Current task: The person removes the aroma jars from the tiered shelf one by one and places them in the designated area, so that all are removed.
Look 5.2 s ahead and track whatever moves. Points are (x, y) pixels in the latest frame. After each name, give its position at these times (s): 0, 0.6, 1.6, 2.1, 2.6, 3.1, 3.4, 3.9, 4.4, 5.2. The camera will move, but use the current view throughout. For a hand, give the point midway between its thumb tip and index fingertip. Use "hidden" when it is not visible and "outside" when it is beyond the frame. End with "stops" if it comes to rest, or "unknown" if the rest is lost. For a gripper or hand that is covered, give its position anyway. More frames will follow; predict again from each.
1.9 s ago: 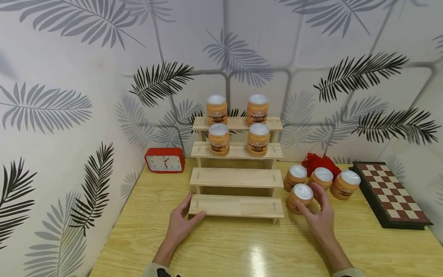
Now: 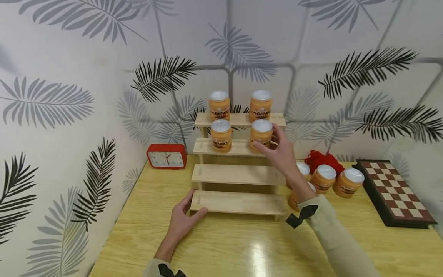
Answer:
orange aroma jar with silver lid: (261, 135) (261, 136) (262, 136) (272, 143) (289, 155) (310, 168) (322, 174) (342, 186) (337, 199) (329, 201)
right hand: (259, 133) (258, 133) (259, 133) (268, 139) (284, 151) (304, 163) (315, 169) (334, 179) (330, 190) (322, 193)

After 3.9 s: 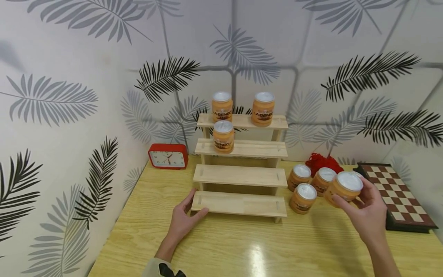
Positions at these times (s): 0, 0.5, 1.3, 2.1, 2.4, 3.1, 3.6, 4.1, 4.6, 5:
orange aroma jar with silver lid: (344, 189) (339, 201) (331, 204) stops
right hand: (336, 181) (331, 193) (324, 195) (324, 195) (323, 197) (332, 191) (321, 180) (282, 164) (251, 149) (235, 140)

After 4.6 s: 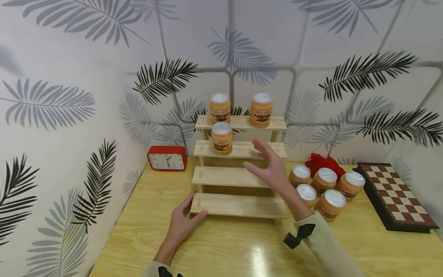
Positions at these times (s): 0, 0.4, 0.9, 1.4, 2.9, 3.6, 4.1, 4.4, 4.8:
orange aroma jar with silver lid: (221, 138) (221, 138) (221, 137) (224, 137) (226, 138) (230, 139) (240, 142) (250, 145) (262, 149)
right hand: (249, 150) (233, 141) (222, 135) (224, 136) (224, 135) (228, 136) (238, 139) (246, 142) (259, 146)

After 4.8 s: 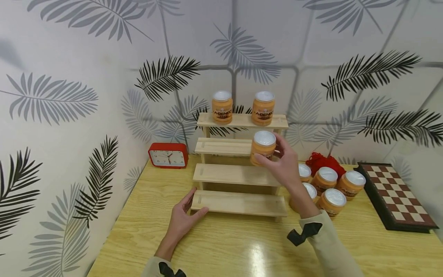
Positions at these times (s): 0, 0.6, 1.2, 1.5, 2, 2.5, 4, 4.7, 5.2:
orange aroma jar with silver lid: (263, 148) (285, 155) (318, 167) (332, 173) (355, 179) (373, 188) (362, 209) stops
right hand: (260, 144) (281, 150) (310, 161) (323, 165) (342, 172) (360, 180) (351, 200) (354, 178) (325, 157)

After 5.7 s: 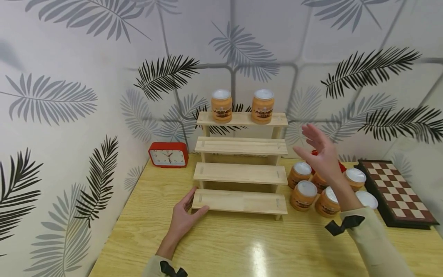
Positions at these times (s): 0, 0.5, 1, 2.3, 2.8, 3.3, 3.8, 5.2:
orange aroma jar with silver lid: (262, 106) (262, 106) (262, 106) (263, 106) (264, 107) (271, 108) (280, 117) (311, 199)
right hand: (296, 136) (281, 115) (267, 107) (260, 106) (262, 106) (267, 108) (276, 116) (307, 195)

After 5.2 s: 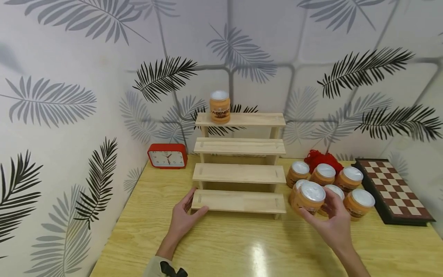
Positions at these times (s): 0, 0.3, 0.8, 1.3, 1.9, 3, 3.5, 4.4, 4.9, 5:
orange aroma jar with silver lid: (308, 198) (308, 209) (310, 219) stops
right hand: (305, 193) (303, 202) (304, 212) (305, 213) (307, 210) (293, 178) (277, 150) (242, 111) (232, 105) (229, 105)

